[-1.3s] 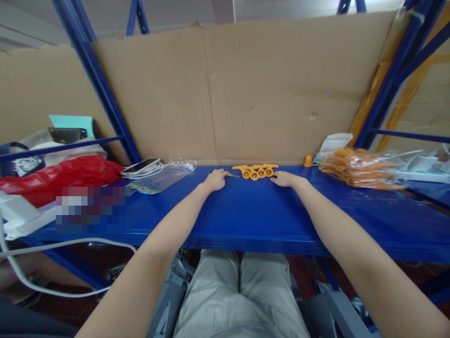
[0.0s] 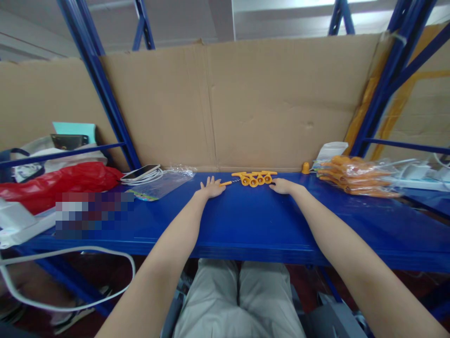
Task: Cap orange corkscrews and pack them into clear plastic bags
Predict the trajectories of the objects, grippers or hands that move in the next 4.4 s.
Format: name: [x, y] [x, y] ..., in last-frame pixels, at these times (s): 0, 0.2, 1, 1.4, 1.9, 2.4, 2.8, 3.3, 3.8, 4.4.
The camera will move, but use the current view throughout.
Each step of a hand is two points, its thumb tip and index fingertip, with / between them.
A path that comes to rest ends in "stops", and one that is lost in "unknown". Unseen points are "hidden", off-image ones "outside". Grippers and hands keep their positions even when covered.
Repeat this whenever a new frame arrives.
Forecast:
orange corkscrew cap: [306, 168] [306, 168] [306, 167] [299, 158] [268, 157] [268, 164] [280, 173] [275, 177] [263, 179] [261, 179]
left hand: [225, 185]/[220, 179] [225, 186]/[221, 181] [226, 186]/[222, 181] [224, 186]/[223, 183] [219, 189]/[219, 185] [217, 190]/[220, 187] [217, 188]/[218, 185] [222, 180]/[226, 174] [229, 182]/[233, 176] [230, 184]/[233, 177]
right hand: [270, 185]/[268, 184] [281, 180]/[275, 179] [297, 173]/[300, 170] [298, 164]/[297, 161] [272, 160]/[269, 153] [272, 168]/[269, 162] [282, 178]/[279, 173] [278, 180]/[273, 176] [266, 183]/[261, 179] [266, 183]/[259, 179]

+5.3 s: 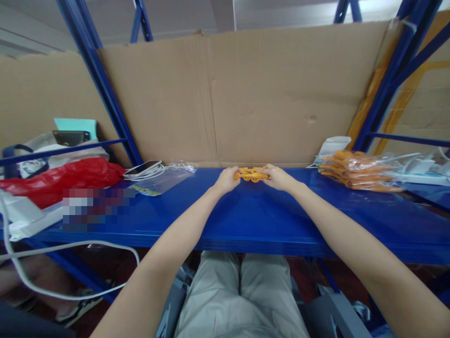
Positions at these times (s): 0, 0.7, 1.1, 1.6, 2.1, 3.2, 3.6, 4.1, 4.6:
right hand: [264, 178]/[253, 174] [264, 178]/[258, 168] [263, 180]/[260, 175] [261, 181]/[259, 174] [258, 176]/[260, 178] [258, 173]/[262, 177] [258, 169]/[260, 177] [258, 167]/[263, 181] [261, 165]/[265, 183]

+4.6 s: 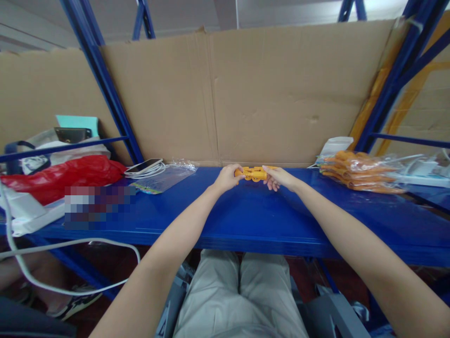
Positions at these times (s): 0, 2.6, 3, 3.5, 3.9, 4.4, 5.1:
orange T-handle corkscrew: [240, 173] [283, 173] [285, 173] [285, 173] [283, 172] [285, 171] [289, 162]
orange corkscrew cap: [258, 175] [279, 176] [281, 176] [282, 176] [281, 174] [283, 173] [293, 163]
clear plastic bag with printed header: [165, 177] [165, 177] [165, 177] [173, 177] [205, 174] [204, 176] [209, 176]
left hand: [244, 176]/[242, 173] [253, 182]/[251, 172] [221, 169]/[218, 166] [199, 178]/[198, 179] [213, 183]/[213, 183] [234, 178]/[226, 174] [228, 183]/[225, 184]
right hand: [261, 165]/[265, 183] [275, 181]/[276, 171] [275, 181]/[277, 172] [276, 180]/[276, 173] [276, 176]/[277, 174] [278, 175]/[283, 175] unknown

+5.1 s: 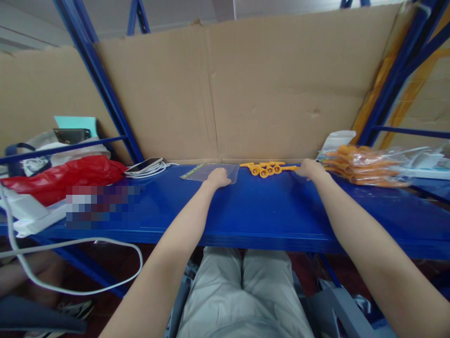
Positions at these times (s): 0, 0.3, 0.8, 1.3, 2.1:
orange T-handle corkscrew: [290, 157] [292, 153] [247, 171] [249, 175] [247, 177]
orange corkscrew cap: [294, 159] [299, 153] [259, 169] [262, 172] [254, 176]
clear plastic bag with printed header: [210, 174] [214, 174] [216, 174] [218, 174] [221, 174]
left hand: [229, 181]/[226, 181] [232, 183]/[231, 184] [238, 183]/[234, 187] [240, 179]/[236, 185] [245, 179]/[243, 183]

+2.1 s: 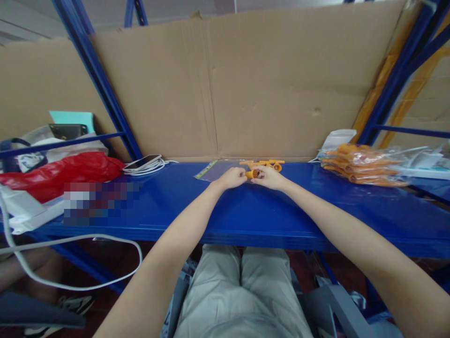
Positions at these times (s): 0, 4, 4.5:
orange T-handle corkscrew: [246, 175] [217, 175] [215, 174]
orange corkscrew cap: [254, 174] [225, 178] [224, 177]
left hand: [245, 177]/[243, 181] [207, 166]/[209, 164] [204, 165]/[206, 163]
right hand: [250, 180]/[247, 172] [232, 178]/[229, 178] [231, 178]/[228, 176]

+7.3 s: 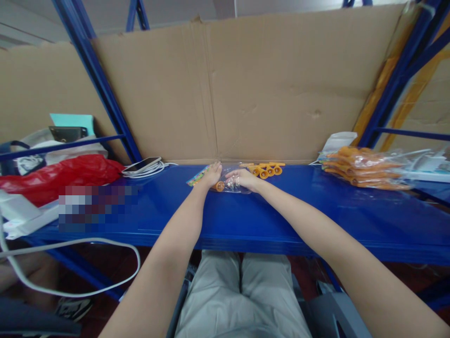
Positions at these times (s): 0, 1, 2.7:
capped orange corkscrew: [253, 168] [251, 170] [240, 172]
right hand: [229, 183]/[224, 179] [263, 166]/[264, 164] [241, 176]/[241, 170]

